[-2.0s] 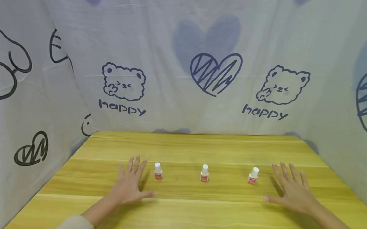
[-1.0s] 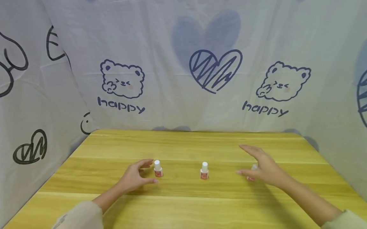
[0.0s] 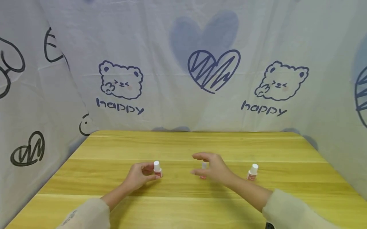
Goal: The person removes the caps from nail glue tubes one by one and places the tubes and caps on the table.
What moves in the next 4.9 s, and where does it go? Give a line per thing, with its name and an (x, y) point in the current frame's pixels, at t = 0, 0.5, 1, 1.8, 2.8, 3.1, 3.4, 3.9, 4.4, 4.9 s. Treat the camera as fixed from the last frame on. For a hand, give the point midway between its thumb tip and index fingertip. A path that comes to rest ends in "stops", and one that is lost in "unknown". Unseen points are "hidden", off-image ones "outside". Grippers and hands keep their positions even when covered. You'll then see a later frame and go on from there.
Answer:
right hand: (190, 162) (172, 160) (161, 161) (157, 160) (156, 162) stops

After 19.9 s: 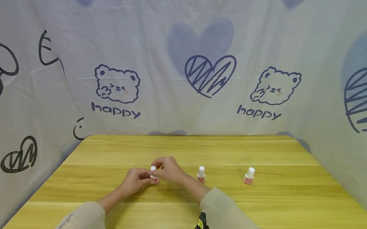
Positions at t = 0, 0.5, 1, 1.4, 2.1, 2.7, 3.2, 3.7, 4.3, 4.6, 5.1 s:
white nail glue cap: (153, 169) (153, 169) (153, 169) (153, 168) (154, 166) (157, 166) (161, 169) (163, 170) (166, 176) stops
right hand: (152, 167) (151, 168) (151, 166) (152, 169) (152, 165) (155, 164) (160, 167) (162, 169) (164, 175) stops

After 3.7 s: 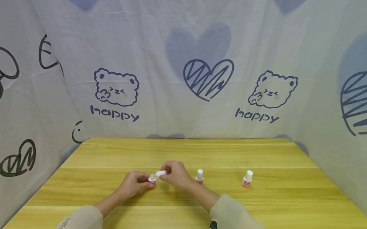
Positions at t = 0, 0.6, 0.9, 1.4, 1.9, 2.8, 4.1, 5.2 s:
white nail glue cap: (161, 173) (164, 179) (165, 180) (164, 181) (166, 182) stops
left hand: (155, 179) (154, 178) (155, 179) (155, 179) (154, 179) (153, 179) (171, 171) (194, 178)
right hand: (160, 172) (162, 177) (164, 178) (163, 179) (165, 180) (168, 181) (196, 166) (198, 167)

